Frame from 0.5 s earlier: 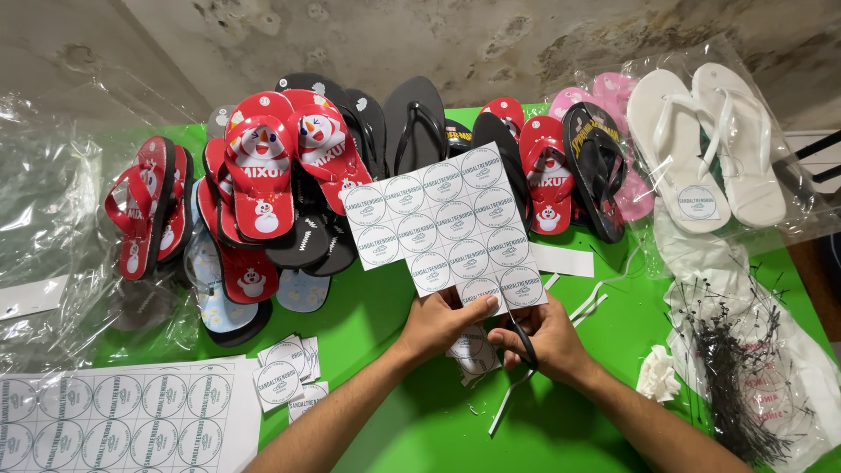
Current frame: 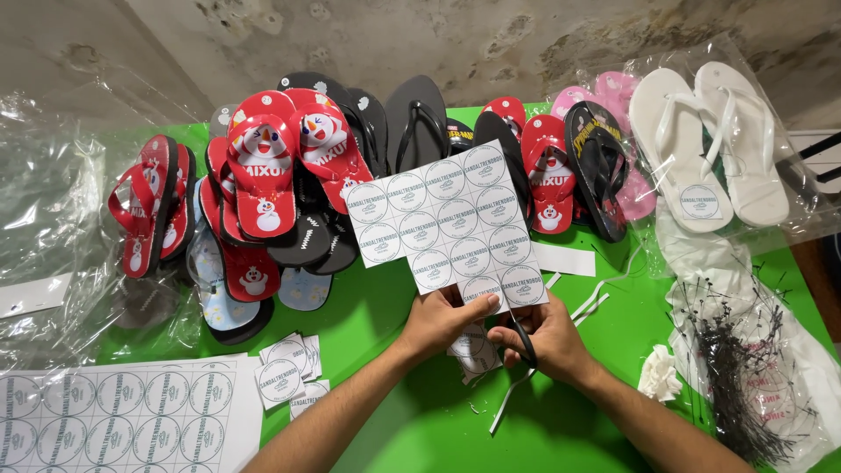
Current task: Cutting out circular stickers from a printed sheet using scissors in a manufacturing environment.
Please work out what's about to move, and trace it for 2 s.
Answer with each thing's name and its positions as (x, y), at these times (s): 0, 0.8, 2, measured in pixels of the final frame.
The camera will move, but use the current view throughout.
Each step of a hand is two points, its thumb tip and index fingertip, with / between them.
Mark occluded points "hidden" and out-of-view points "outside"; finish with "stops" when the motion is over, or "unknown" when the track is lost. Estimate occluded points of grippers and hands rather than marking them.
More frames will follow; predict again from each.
left hand: (495, 300)/(487, 307) (487, 285)/(479, 294) (491, 292)/(481, 283)

